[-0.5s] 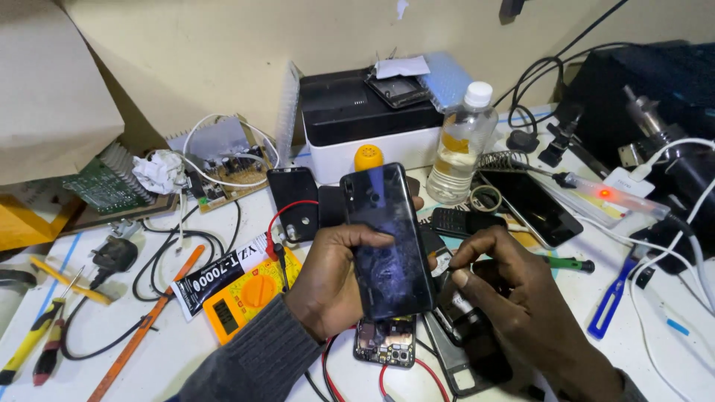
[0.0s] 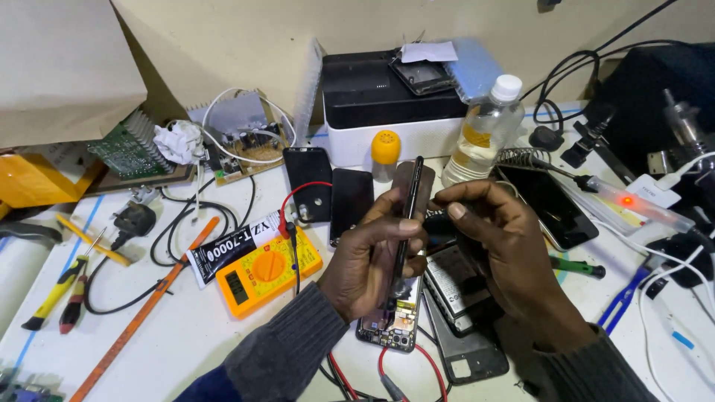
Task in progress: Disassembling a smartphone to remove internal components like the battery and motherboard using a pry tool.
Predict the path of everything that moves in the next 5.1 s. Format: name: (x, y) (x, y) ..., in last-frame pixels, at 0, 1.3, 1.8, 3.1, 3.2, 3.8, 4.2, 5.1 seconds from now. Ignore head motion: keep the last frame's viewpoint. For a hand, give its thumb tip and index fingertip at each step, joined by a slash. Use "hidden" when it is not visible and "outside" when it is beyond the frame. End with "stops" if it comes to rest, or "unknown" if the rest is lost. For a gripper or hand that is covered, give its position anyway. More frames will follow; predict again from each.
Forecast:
black smartphone with glossy back: (407, 232) (433, 219) (418, 252) (405, 261) (397, 260) (409, 266) (411, 255) (405, 269)
left hand: (414, 227)/(417, 190) (442, 212)/(419, 160) (395, 215)/(434, 188) (382, 203)/(397, 189) (377, 207)/(418, 201) (378, 201)/(439, 187) (383, 205)/(426, 186) (374, 207)/(427, 190)
right hand: (448, 211)/(442, 197) (449, 253)/(460, 249) (434, 245)/(435, 231) (447, 244)/(437, 225) (420, 265)/(411, 240) (415, 266)/(448, 263) (423, 264)/(454, 279) (421, 277)/(441, 268)

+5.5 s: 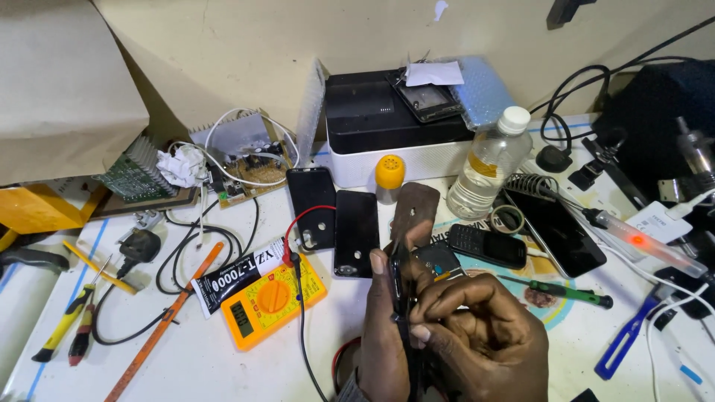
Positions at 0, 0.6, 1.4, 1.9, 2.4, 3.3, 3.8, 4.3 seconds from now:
black smartphone with glossy back: (404, 318) (406, 326) (405, 329) (413, 321) (422, 317) (395, 307) (414, 308) (356, 282)
left hand: (377, 255)/(425, 227) (374, 258)/(423, 227) (374, 259)/(424, 244) (387, 263)/(431, 232) (401, 265)/(432, 235) (375, 241)/(389, 249) (405, 254)/(419, 252) (338, 233)/(346, 234)
right hand: (415, 326)/(438, 316) (415, 324)/(437, 314) (416, 323)/(457, 305) (426, 321)/(451, 332) (430, 325)/(469, 328) (436, 306)/(438, 267) (448, 279)/(445, 265) (413, 340)/(421, 340)

